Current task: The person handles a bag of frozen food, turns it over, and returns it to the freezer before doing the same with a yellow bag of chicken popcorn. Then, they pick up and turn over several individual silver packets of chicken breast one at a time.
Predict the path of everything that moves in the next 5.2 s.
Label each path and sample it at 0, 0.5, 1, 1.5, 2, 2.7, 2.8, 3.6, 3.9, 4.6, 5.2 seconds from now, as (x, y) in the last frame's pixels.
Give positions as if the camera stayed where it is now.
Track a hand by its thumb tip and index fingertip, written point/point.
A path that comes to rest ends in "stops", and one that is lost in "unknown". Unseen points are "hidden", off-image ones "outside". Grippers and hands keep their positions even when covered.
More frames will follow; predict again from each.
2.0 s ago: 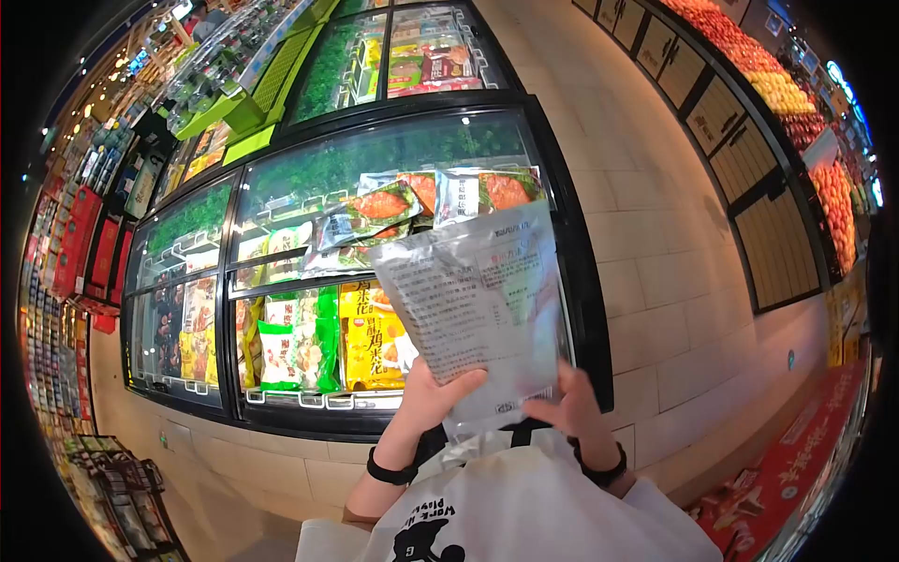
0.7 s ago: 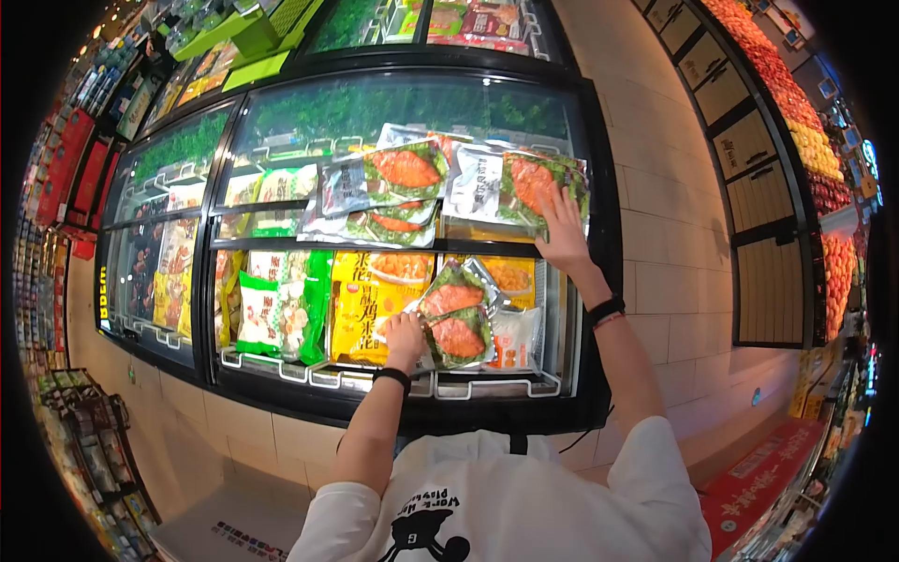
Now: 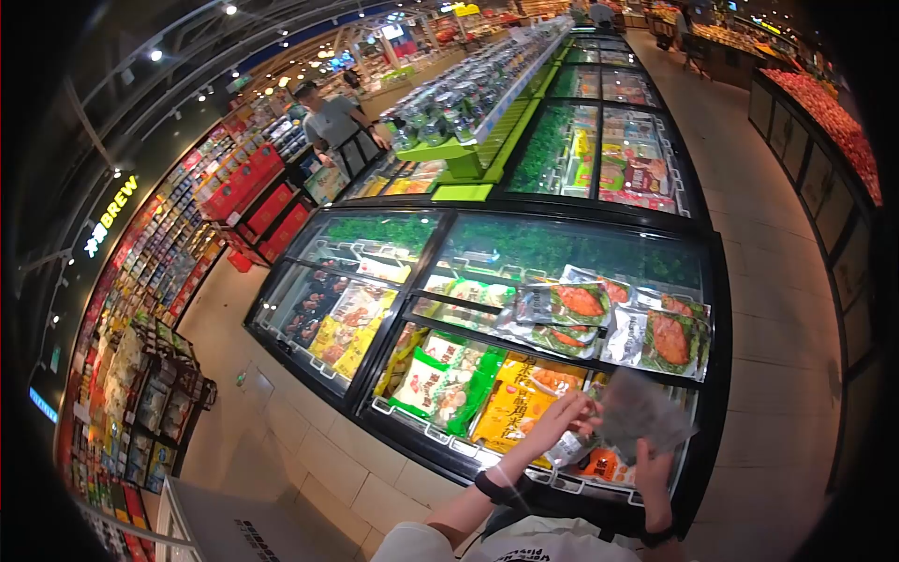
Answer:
silver chicken breast packet: (643, 412) (603, 453) (631, 434) (666, 326) (649, 356) stops
silver chicken breast packet: hidden hidden hidden (584, 417) (589, 409) (612, 444) (614, 446) (667, 325) (664, 318) (672, 330) (672, 330)
silver chicken breast packet: hidden hidden hidden hidden hidden hidden hidden (597, 423) (597, 429) (593, 424) (630, 401)
left hand: (589, 408)/(594, 409) (594, 474)/(594, 466) (598, 434)/(599, 426) (553, 428)/(542, 413) (567, 419)/(563, 421) (579, 442)/(577, 423) (586, 454)/(585, 437) (567, 437)/(558, 418) (565, 438)/(558, 422) (579, 433)/(581, 435) (531, 443)/(560, 413)
right hand: (636, 447)/(639, 432) (648, 481)/(642, 467) (665, 440)/(663, 437) (654, 346)/(656, 318) (619, 426)/(620, 390) (648, 453)/(641, 465) (649, 456)/(642, 468) (672, 347)/(669, 324) (668, 360)/(665, 335) (650, 460)/(654, 446) (658, 429)/(648, 417)

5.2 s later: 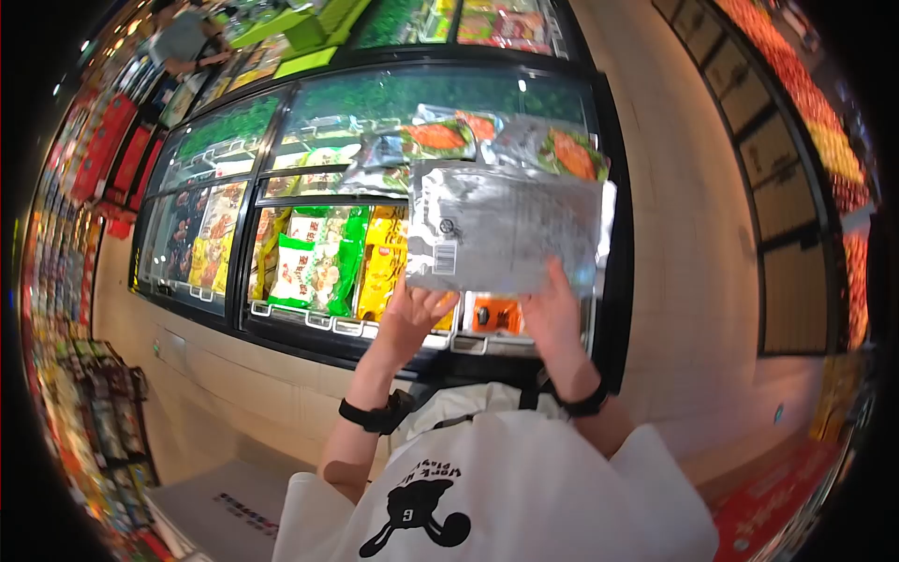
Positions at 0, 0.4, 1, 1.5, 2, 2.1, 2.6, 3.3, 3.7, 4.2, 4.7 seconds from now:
silver chicken breast packet: (506, 229) (517, 249) (255, 291) (143, 327) (443, 344) (407, 317) (197, 343) (181, 333) (159, 351) (132, 330) (136, 322)
left hand: (384, 300)/(418, 257) (451, 278)/(440, 240) (293, 281)/(296, 291) (153, 354)/(150, 351) (390, 360)/(379, 325) (358, 339)/(279, 279) (206, 353)/(190, 340) (180, 356)/(157, 351) (128, 390)/(150, 389) (128, 390)/(145, 386) (133, 380)/(148, 374)
right hand: (552, 263)/(536, 250) (620, 353)/(566, 292) (498, 374)/(493, 333) (524, 351)/(523, 319) (461, 361)/(465, 323) (471, 339)/(488, 305) (469, 358)/(481, 298) (510, 333)/(517, 299) (513, 331)/(517, 307) stops

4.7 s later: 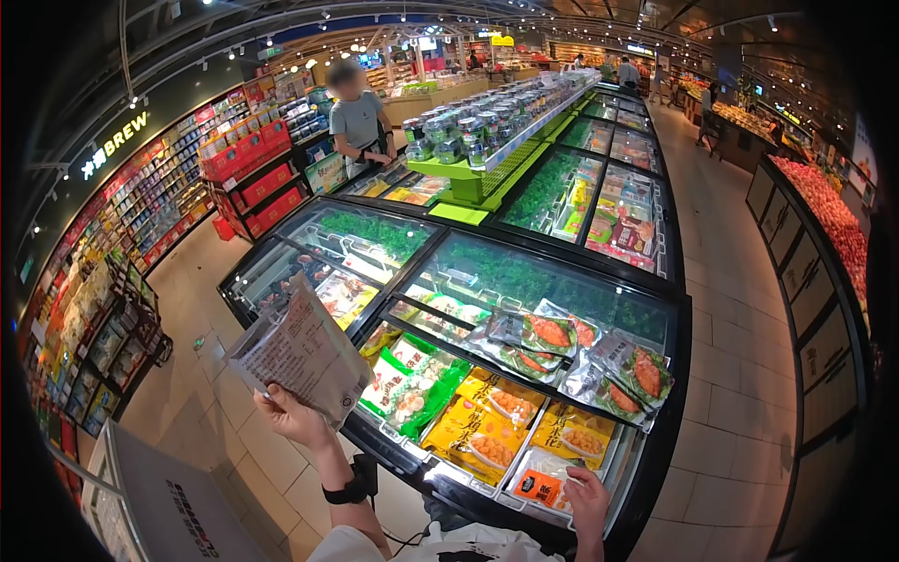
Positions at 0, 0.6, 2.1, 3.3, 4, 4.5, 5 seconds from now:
silver chicken breast packet: (299, 354) (304, 358) (324, 366) (439, 320) (472, 326) (551, 433) (571, 419)
left hand: (269, 387)/(281, 392) (274, 390)/(284, 392) (277, 394)/(288, 399) (408, 306)/(404, 300) (446, 320)/(441, 332) (517, 428)/(518, 409) (530, 450)/(512, 397)
right hand: (566, 487)/(572, 474) (566, 485)/(569, 476) (574, 485)/(573, 484) (620, 405)/(622, 389) (567, 418)/(582, 397) (544, 484)/(548, 476) (545, 462)/(552, 450)

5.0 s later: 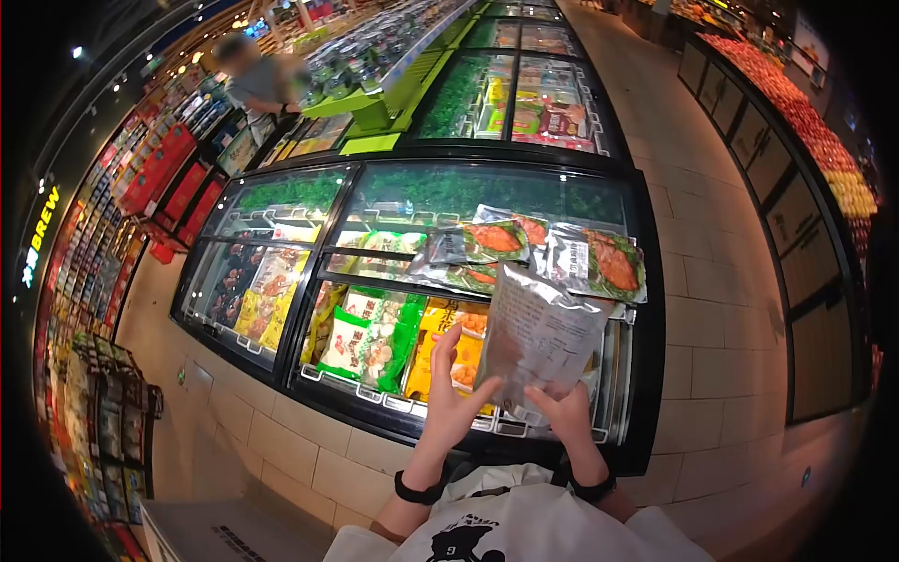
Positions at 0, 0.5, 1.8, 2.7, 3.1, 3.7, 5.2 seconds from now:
silver chicken breast packet: (578, 296) (578, 296) (578, 296) (578, 296) (578, 296) (578, 296) (543, 375)
silver chicken breast packet: (597, 263) (597, 263) (597, 263) (602, 262) (599, 302) (551, 343) hidden
silver chicken breast packet: (541, 337) (469, 356) (496, 367) (540, 354) (536, 359) hidden hidden
silver chicken breast packet: hidden hidden hidden hidden hidden (594, 237) (545, 333)
left hand: (502, 388)/(463, 332) (466, 371)/(461, 358) (474, 366)/(473, 362) (519, 360)/(523, 359) (520, 372)/(523, 368) (537, 374)/(543, 373) (534, 376)/(541, 380)
right hand: (525, 395)/(530, 376) (523, 406)/(541, 366) (569, 403)/(574, 382) (605, 291)/(602, 270) (629, 320)/(626, 308) (546, 366)/(545, 363) (552, 357)/(564, 342)

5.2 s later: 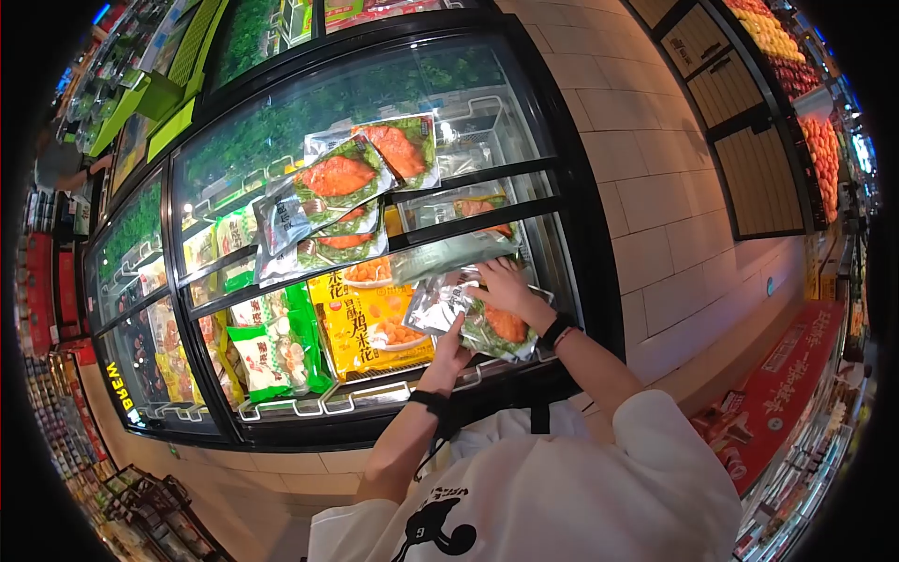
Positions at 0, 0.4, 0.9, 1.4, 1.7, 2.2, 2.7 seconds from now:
silver chicken breast packet: (471, 311) (465, 288) (470, 280) (464, 298) (465, 300) (456, 302) (393, 409)
silver chicken breast packet: (452, 254) (452, 216) (461, 217) (449, 242) hidden hidden hidden
left hand: (461, 313)/(471, 311) (452, 300)/(461, 297) (441, 287)/(439, 299) (472, 296)/(471, 255) (468, 295)/(464, 256) (449, 314)/(455, 304) (385, 442)/(385, 421)
right hand: (473, 289)/(480, 263) (497, 241)/(482, 211) (486, 214)/(483, 209) (476, 185)/(497, 171) (483, 197)/(497, 185) (505, 341)/(498, 317) (470, 428)/(463, 415)

